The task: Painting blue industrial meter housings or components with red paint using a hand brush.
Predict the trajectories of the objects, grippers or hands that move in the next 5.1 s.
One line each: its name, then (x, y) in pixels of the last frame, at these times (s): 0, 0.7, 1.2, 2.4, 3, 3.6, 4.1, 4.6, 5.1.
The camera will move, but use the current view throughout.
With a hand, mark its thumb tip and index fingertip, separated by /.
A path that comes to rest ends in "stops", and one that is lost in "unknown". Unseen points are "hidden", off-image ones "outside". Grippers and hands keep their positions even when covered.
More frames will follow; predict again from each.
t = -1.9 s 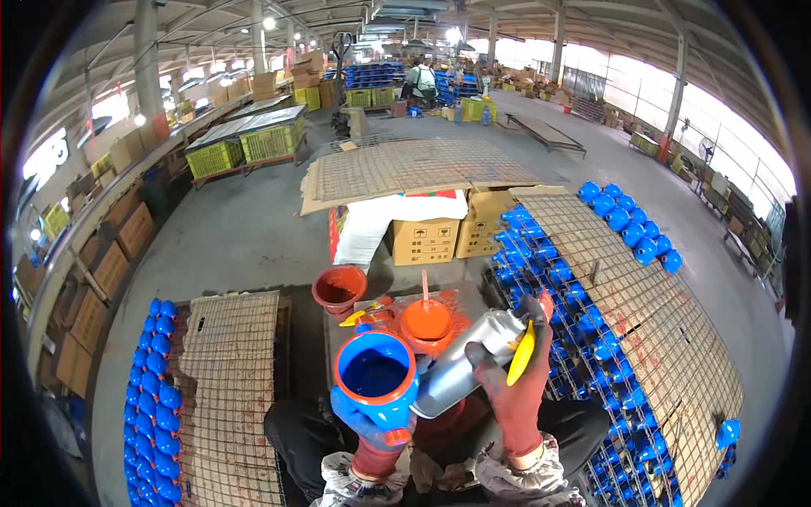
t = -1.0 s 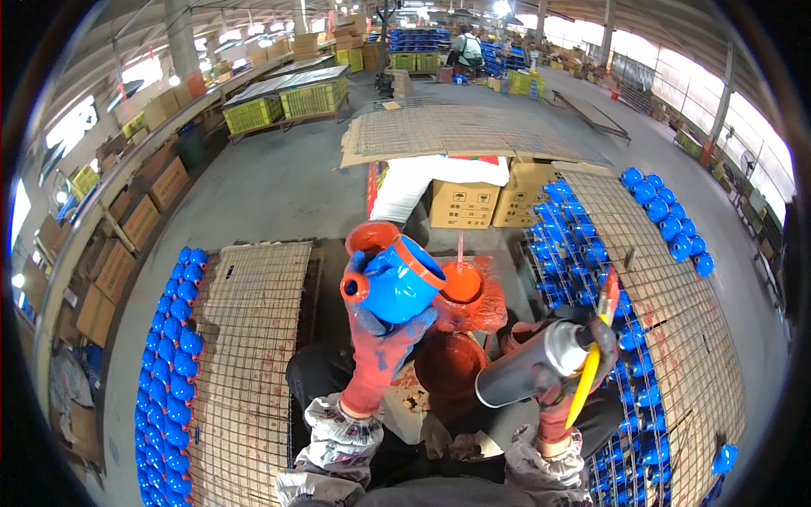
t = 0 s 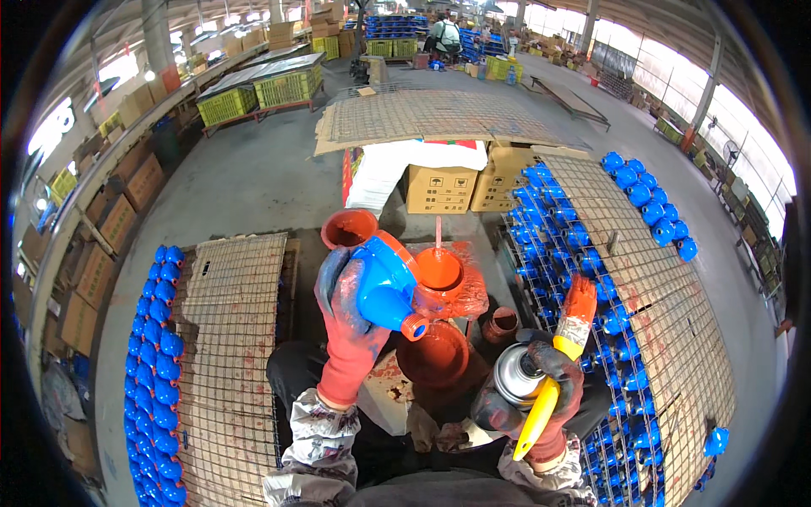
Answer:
blue meter housing: (384, 284) (374, 281) (381, 290) (342, 254) (331, 263) (400, 289) (418, 307) (394, 303) (296, 257)
silver spray can: (509, 384) (518, 387) (522, 387) (509, 362) (513, 351) (520, 330) hidden hidden hidden
yellow-handled paintbrush: (559, 364) (569, 366) (566, 365) (519, 359) (522, 356) (551, 309) (519, 326) (488, 355) (498, 317)
left hand: (404, 305)/(355, 259) (395, 303)/(351, 263) (396, 311)/(362, 272) (349, 273)/(336, 251) (339, 288)/(345, 279) (419, 324)/(376, 267) (433, 344)/(400, 283) (418, 324)/(363, 272) (294, 274)/(282, 255)
right hand: (485, 404)/(531, 358) (500, 395)/(549, 361) (498, 402)/(546, 363) (503, 365)/(514, 348) (515, 349)/(511, 352) (546, 305)/(545, 295) (506, 360)/(532, 307) (483, 371)/(498, 342) (501, 330)/(512, 308)

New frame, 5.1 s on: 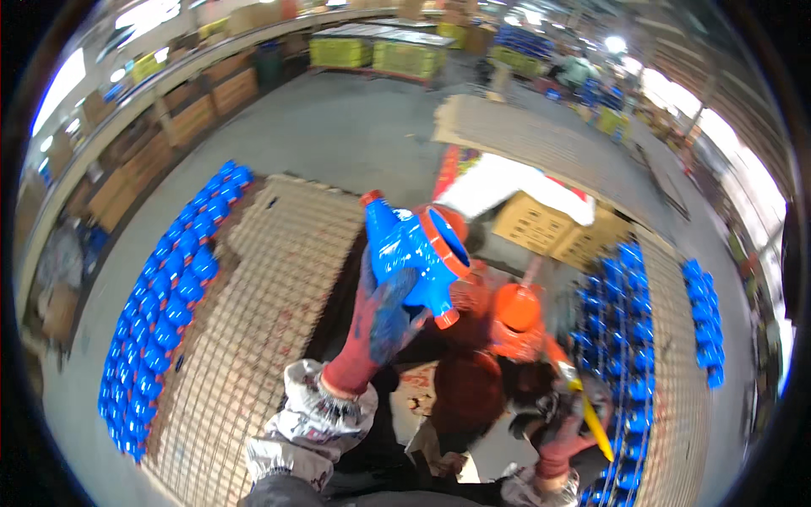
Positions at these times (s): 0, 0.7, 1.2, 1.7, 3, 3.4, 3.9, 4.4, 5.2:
blue meter housing: (416, 253) (226, 248) (218, 247) hidden hidden hidden hidden hidden hidden
yellow-handled paintbrush: (577, 390) (505, 342) (502, 336) (654, 413) hidden (698, 434) (574, 368) (544, 325) (565, 330)
blue meter housing: hidden hidden hidden hidden hidden (596, 365) (474, 266) (392, 228) (437, 272)
left hand: (412, 274)/(394, 241) (236, 258)/(215, 231) (221, 255)/(208, 227) (292, 248)/(297, 233) (503, 363)/(510, 343) (615, 376)/(629, 368) (499, 256)/(510, 237) (399, 213)/(434, 206) (494, 285)/(490, 265)
right hand: (575, 404)/(591, 386) (494, 342)/(496, 336) (492, 334)/(492, 323) (635, 426)/(645, 405) outside (686, 433)/(693, 422) (563, 378)/(571, 356) (540, 327)/(541, 320) (566, 330)/(562, 325)

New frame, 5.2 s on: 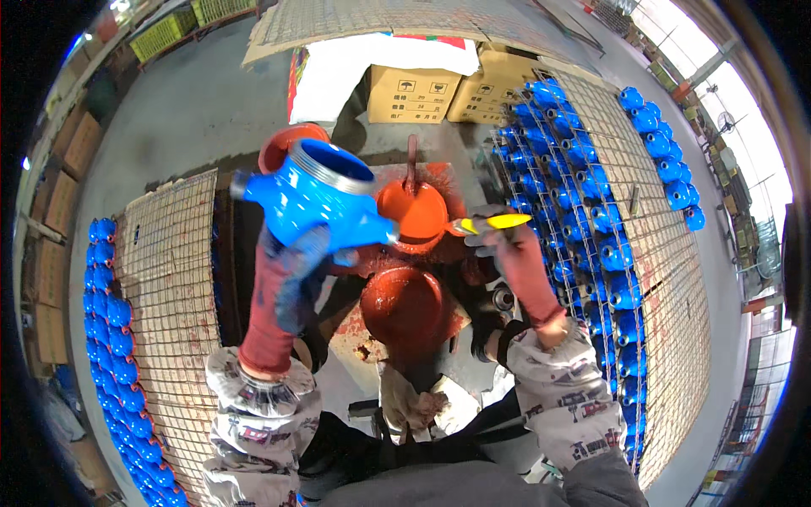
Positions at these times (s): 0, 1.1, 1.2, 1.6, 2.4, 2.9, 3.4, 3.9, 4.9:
yellow-handled paintbrush: (484, 224) (566, 305) (552, 313) (523, 333) (531, 228) (489, 232) (507, 274) (522, 248) (529, 217)
blue meter housing: (317, 200) (428, 309) (417, 298) (393, 260) (360, 289) (406, 326) (415, 308) (411, 312) (346, 243)
left hand: (320, 232)/(318, 194) (447, 316)/(430, 254) (444, 318)/(416, 236) (408, 293)/(379, 237) (367, 259)/(434, 280) (423, 357)/(416, 276) (424, 339)/(410, 264) (396, 286)/(418, 271) (237, 224)/(335, 200)
right hand: (484, 226)/(478, 217) (541, 321)/(566, 290) (520, 360)/(553, 304) (497, 363)/(498, 326) (535, 225)/(531, 199) (477, 227)/(484, 234) (462, 292)/(474, 253) (522, 249)/(525, 223) (541, 213)/(527, 191)

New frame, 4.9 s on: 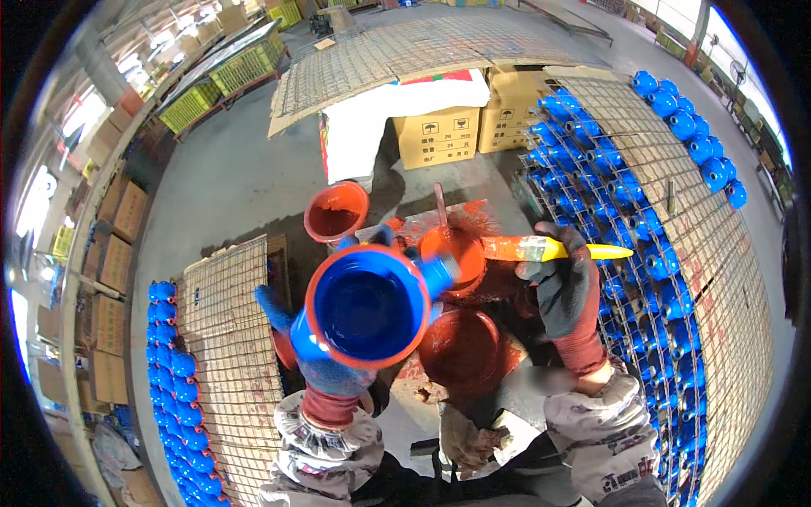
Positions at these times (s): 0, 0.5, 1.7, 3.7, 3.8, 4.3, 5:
yellow-handled paintbrush: (553, 250) (521, 265) (521, 278) (527, 284) (530, 282) (571, 292) (535, 323)
blue meter housing: (367, 308) (463, 358) (456, 368) (455, 380) (460, 397) (461, 359) (413, 305)
left hand: (274, 299)/(364, 264) (464, 381)/(447, 328) (408, 358)/(460, 330) (394, 363)/(469, 343) (403, 389)/(475, 350) (400, 331)/(466, 316) (361, 286)/(408, 271)
right hand: (563, 244)/(547, 223) (507, 265)/(512, 271) (559, 269)/(527, 268) (548, 272)/(516, 253) (539, 274)/(520, 253) (566, 286)/(569, 266) (529, 315)/(538, 304)

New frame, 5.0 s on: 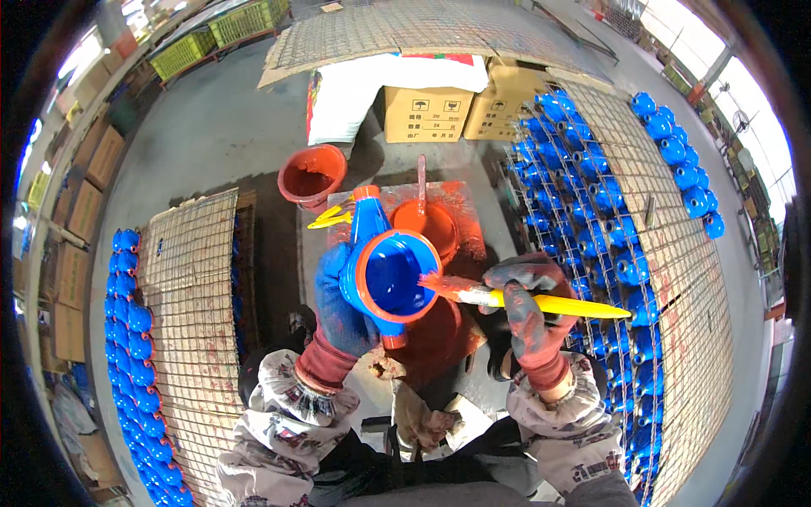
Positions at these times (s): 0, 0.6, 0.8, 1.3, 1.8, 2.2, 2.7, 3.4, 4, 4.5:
yellow-handled paintbrush: (513, 299) (423, 332) (451, 337) (453, 270) (327, 257) (370, 287) (526, 302) (614, 231) (591, 67) (596, 91)
blue meter housing: (387, 269) (326, 219) (246, 200) (151, 279) (143, 289) (134, 286) hidden hidden hidden hidden
left hand: (333, 244)/(383, 235) (300, 212)/(354, 191) (232, 208)/(275, 170) (164, 281)/(151, 276) (152, 297)/(133, 292) (168, 304)/(148, 290) (206, 336)/(185, 296) (608, 310)/(616, 305) (595, 97)/(592, 103) (584, 117)/(590, 120)
right hand: (508, 291)/(518, 280) (431, 335)/(436, 313) (447, 328)/(454, 302) (428, 235)/(427, 231) (322, 258)/(319, 250) (354, 277)/(357, 264) (531, 312)/(515, 272) (613, 277)/(612, 247) (681, 209)/(689, 185) (673, 182)/(674, 176)

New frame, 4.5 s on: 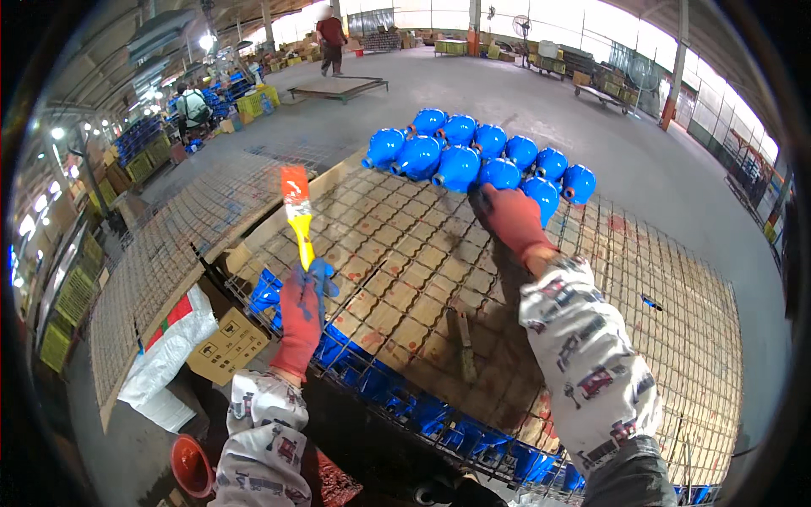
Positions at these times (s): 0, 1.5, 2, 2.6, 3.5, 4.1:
yellow-handled paintbrush: (300, 223) (316, 223) (319, 221) (308, 222) (325, 222) (316, 221)
blue meter housing: (499, 177) (617, 410) stops
blue meter housing: (457, 167) (467, 165) (616, 321) (612, 329) stops
blue meter housing: (419, 156) (419, 156) (419, 156) (459, 153) (535, 365) (535, 365)
left hand: (309, 276)/(321, 265) (323, 279)/(330, 269) (327, 277)/(332, 264) (313, 274)/(328, 269) (331, 281)/(332, 271) (331, 277)/(331, 274)
right hand: (488, 207)/(485, 195) (441, 189)/(443, 177) (578, 386)/(574, 356) (449, 190)/(480, 161) (569, 320)/(567, 309) (374, 188)/(360, 158)

